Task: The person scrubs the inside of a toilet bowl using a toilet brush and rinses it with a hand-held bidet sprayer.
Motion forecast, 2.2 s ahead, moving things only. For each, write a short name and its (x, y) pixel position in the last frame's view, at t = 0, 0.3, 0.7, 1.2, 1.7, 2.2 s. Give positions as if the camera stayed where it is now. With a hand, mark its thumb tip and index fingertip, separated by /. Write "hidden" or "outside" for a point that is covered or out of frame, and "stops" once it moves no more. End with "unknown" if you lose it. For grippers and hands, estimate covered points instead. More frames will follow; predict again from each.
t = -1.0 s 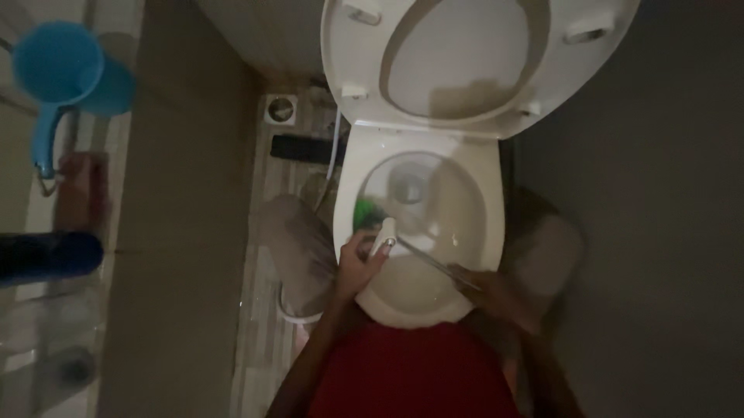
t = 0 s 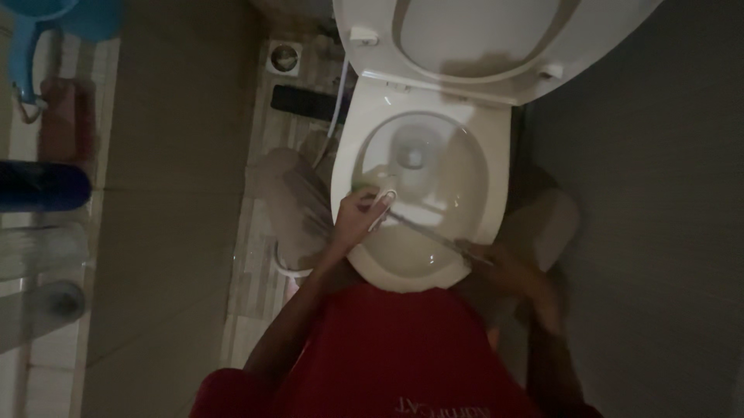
green-bristled toilet brush: (418, 229) (415, 212) (416, 186) (420, 193) (428, 172) (434, 175)
right hand: (471, 260)/(454, 242) (457, 252)/(450, 237) (449, 228)/(449, 213) (460, 228)/(455, 211) (454, 220)/(453, 205) (439, 229)/(440, 213)

